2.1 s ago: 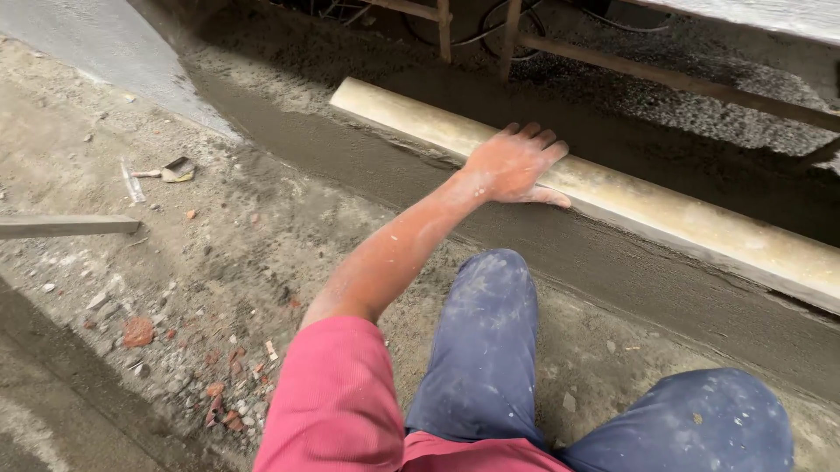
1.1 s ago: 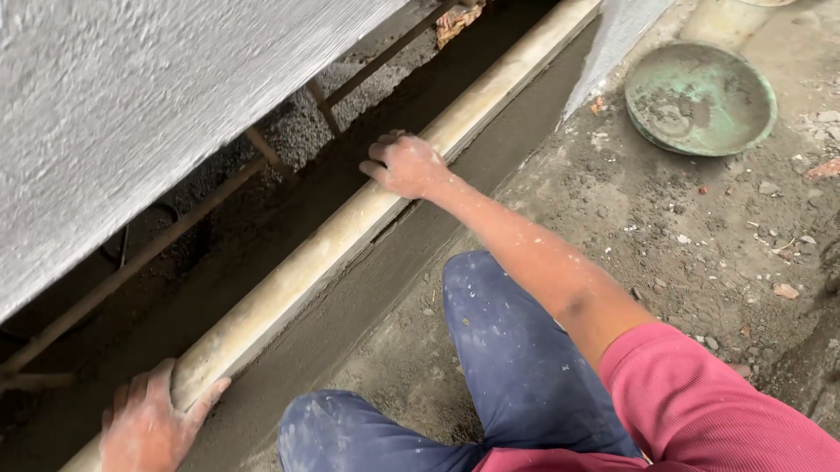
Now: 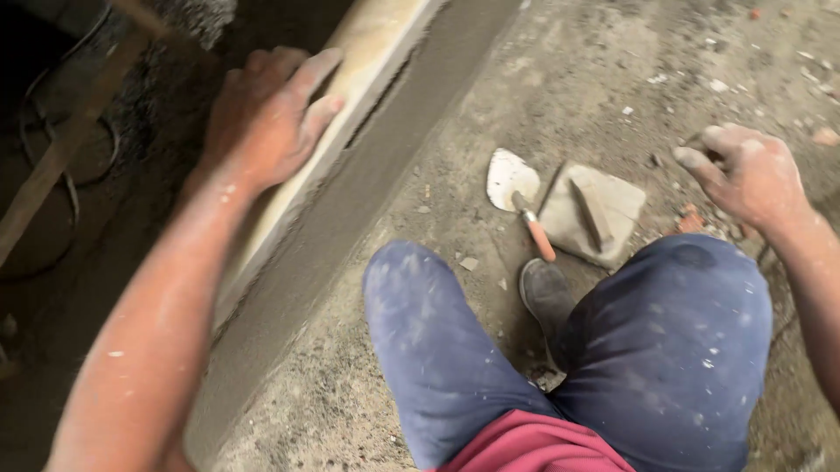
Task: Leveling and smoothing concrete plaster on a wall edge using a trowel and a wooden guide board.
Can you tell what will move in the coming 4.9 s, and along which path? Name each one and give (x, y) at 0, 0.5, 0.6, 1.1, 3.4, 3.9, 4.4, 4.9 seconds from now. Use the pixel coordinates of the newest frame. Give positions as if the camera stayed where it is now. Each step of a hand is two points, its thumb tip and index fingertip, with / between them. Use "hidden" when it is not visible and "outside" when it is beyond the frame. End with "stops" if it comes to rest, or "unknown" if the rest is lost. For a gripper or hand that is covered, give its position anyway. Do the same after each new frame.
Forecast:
steel trowel with orange handle: (520, 199) (520, 199) (520, 199) (512, 217) (602, 29) (546, 78) (492, 152) (508, 175)
left hand: (340, 105)/(330, 54) (329, 140)/(329, 96) (332, 141)/(332, 97) (340, 145)/(339, 102) (278, 254)/(277, 265) (383, 155)/(388, 120) (388, 74)/(393, 39) (375, 73)/(380, 41)
right hand: (682, 153)/(696, 156) (608, 228)/(613, 212) (581, 231)/(581, 213) (515, 228)/(520, 221) (584, 63)/(588, 61) (533, 118)/(533, 115) (483, 191)/(487, 188) (495, 202)/(493, 205)

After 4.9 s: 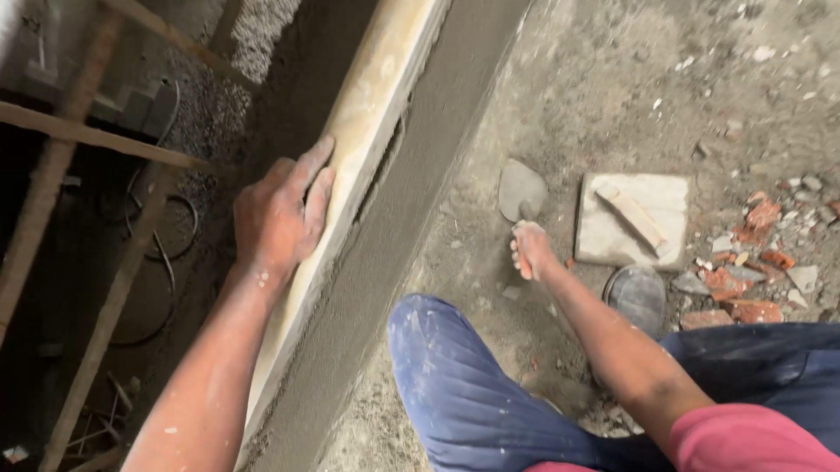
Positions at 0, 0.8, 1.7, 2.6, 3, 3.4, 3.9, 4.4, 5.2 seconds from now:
steel trowel with orange handle: (524, 207) (467, 237) (431, 226) (382, 242) (333, 280) (371, 264) (373, 214) (402, 170) (386, 186)
left hand: (328, 174)/(327, 141) (337, 174)/(333, 141) (326, 139)/(326, 103) (334, 151)/(334, 113) (339, 153)/(341, 116) (338, 156)/(339, 121) (340, 170)/(342, 137) (335, 171)/(336, 137) (332, 168)/(333, 132)
right hand: (516, 232)/(515, 233) (461, 258)/(462, 261) (387, 305)/(399, 283) (393, 275)/(391, 284) (341, 318)/(340, 325) (387, 307)/(379, 316) (380, 250)/(381, 260) (409, 207)/(414, 219) (408, 222)/(404, 227)

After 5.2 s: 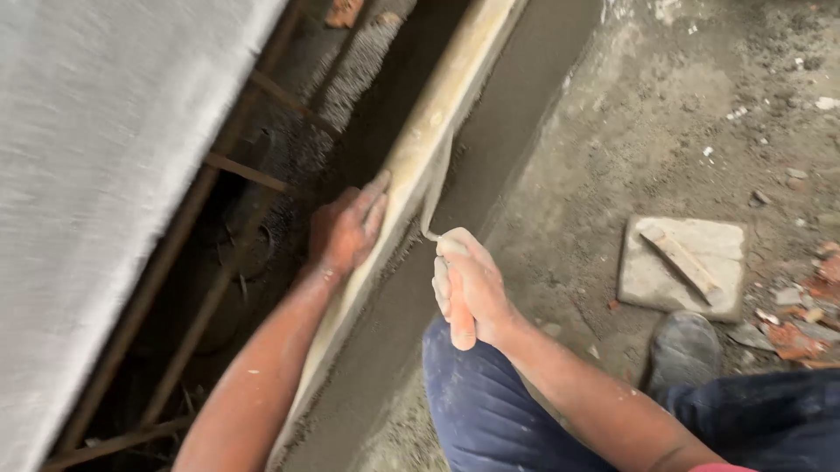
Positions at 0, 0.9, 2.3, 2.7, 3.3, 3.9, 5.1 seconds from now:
steel trowel with orange handle: (430, 215) (532, 278) (487, 235) (546, 211) (422, 233) (400, 278) (469, 208)
left hand: (384, 199)/(386, 169) (406, 186)/(407, 160) (391, 174)/(395, 145) (393, 176)/(395, 150) (388, 183)/(390, 156) (387, 185)/(389, 157) (385, 232)/(386, 205)
right hand: (449, 246)/(445, 250) (517, 297)/(523, 300) (459, 294)/(465, 281) (513, 242)/(516, 242) (435, 271)/(433, 280) (406, 316)/(405, 324) (470, 243)/(477, 252)

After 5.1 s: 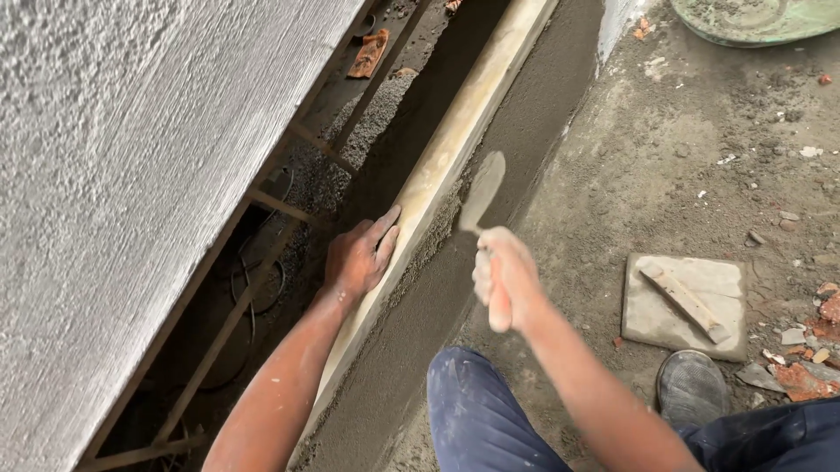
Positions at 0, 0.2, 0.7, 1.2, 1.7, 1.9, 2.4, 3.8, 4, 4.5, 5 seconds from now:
steel trowel with orange handle: (476, 210) (461, 213) (478, 180) (506, 154) (477, 154) (487, 140) (489, 117) (400, 282) (385, 303) (471, 168) (401, 281)
left hand: (396, 233)/(398, 208) (396, 241)/(398, 214) (390, 260)/(392, 231) (387, 261)/(388, 233) (383, 256)/(385, 227) (378, 250)/(380, 222) (378, 225)/(374, 193) (381, 201)/(376, 209) (389, 220)/(387, 186) (393, 219)/(393, 190) (386, 221)/(387, 196)
right hand: (477, 243)/(484, 252) (462, 244)/(464, 253) (480, 208)/(479, 215) (519, 174)/(514, 184) (488, 184)/(490, 191) (491, 169)/(492, 173) (495, 148)/(487, 160) (402, 316)/(406, 316) (397, 320)/(407, 321) (479, 210)/(481, 200) (402, 312)/(410, 319)

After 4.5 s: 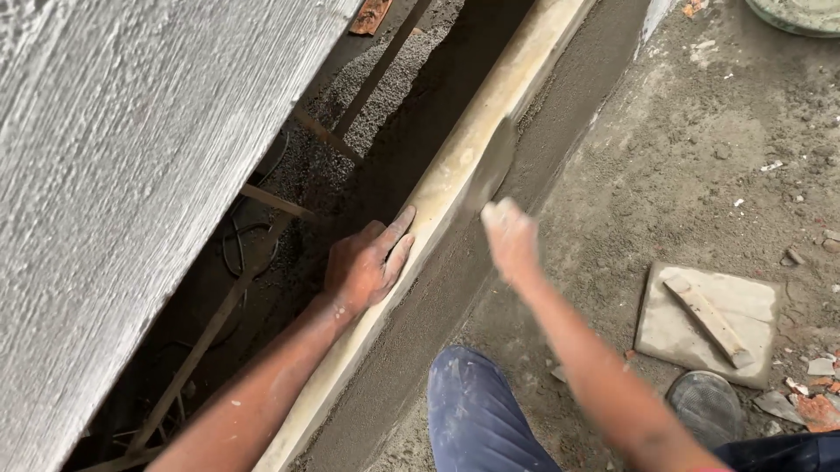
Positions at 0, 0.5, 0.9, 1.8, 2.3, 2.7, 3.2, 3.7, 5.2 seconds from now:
steel trowel with orange handle: (490, 181) (410, 300) (443, 239) (596, 177) (563, 217) (497, 301) (534, 250) (614, 176) (523, 146)
left hand: (409, 242)/(410, 209) (400, 242)/(402, 213) (396, 249)/(398, 219) (376, 249)/(379, 217) (388, 246)/(391, 217) (381, 247)/(381, 219) (365, 263)/(369, 238) (363, 272)/(369, 244) (368, 279)/(374, 247)
right hand: (496, 227)/(500, 216) (409, 335)/(417, 342) (447, 263)/(455, 268) (576, 186)/(577, 190) (563, 232)/(565, 238) (493, 329)/(499, 328) (526, 272)/(523, 270) (582, 159)/(625, 149) (527, 176)/(522, 181)

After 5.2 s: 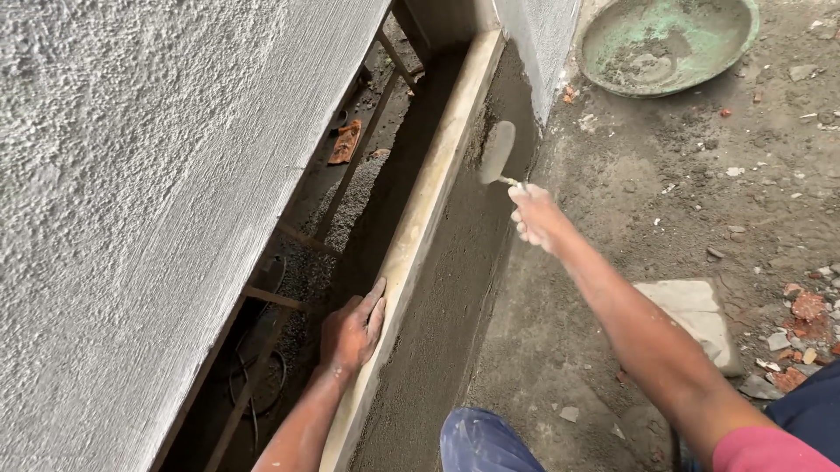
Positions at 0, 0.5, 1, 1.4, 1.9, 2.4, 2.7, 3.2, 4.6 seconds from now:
steel trowel with orange handle: (499, 168) (471, 181) (489, 132) (514, 96) (517, 78) (512, 58) (539, 40) (526, 40) (487, 128)
right hand: (507, 192)/(505, 198) (489, 207)/(488, 214) (503, 153)/(508, 158) (528, 118)/(525, 126) (538, 102)/(532, 107) (530, 77)/(534, 81) (560, 54)/(554, 67) (542, 55)/(538, 68) (497, 150)/(495, 154)

